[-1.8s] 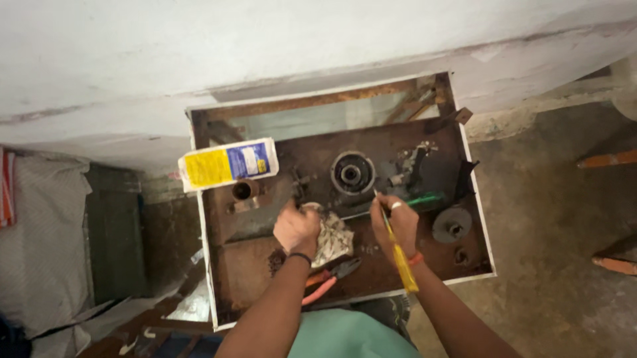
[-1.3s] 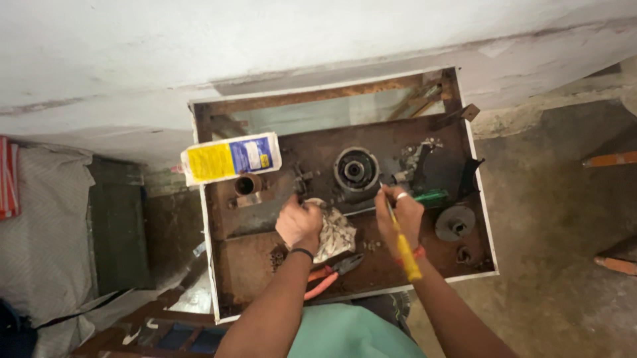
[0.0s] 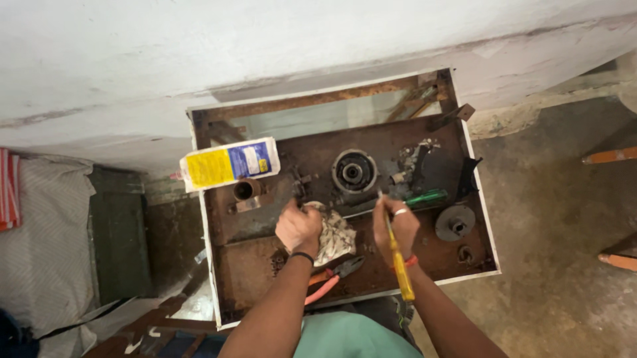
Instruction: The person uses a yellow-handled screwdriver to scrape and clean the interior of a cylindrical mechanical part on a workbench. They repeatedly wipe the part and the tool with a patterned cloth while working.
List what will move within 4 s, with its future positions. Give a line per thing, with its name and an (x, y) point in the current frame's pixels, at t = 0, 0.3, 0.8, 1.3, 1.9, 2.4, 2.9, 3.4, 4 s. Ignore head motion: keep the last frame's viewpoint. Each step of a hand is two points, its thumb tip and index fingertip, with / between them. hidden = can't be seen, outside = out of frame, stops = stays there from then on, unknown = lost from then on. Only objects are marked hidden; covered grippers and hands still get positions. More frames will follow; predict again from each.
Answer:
yellow-handled screwdriver: (396, 250) (396, 246) (401, 242) (397, 246) (393, 250) (395, 251) (395, 251) (419, 248) (405, 241)
right hand: (377, 201)/(379, 200) (380, 200)/(382, 197) (384, 198)/(385, 196) (380, 201)/(383, 201) (379, 202)/(380, 202) (382, 205)/(384, 203) (383, 203)/(384, 204) (398, 200)/(400, 198) (384, 194)/(387, 193)

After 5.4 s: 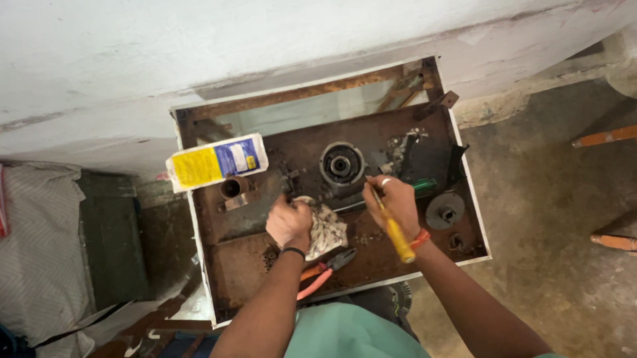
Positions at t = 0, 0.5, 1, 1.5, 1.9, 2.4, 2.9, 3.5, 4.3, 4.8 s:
yellow-handled screwdriver: (389, 220) (394, 217) (395, 208) (393, 221) (393, 218) (384, 220) (382, 216) (379, 204) (387, 223) (383, 208)

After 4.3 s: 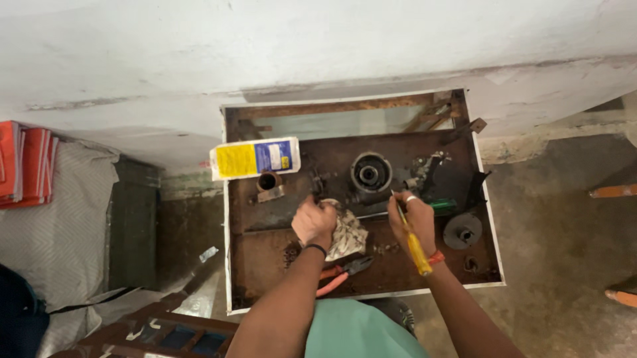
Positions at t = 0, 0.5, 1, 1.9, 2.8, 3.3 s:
yellow-handled screwdriver: (410, 234) (408, 219) (415, 231) (406, 239) (409, 246) (411, 246)

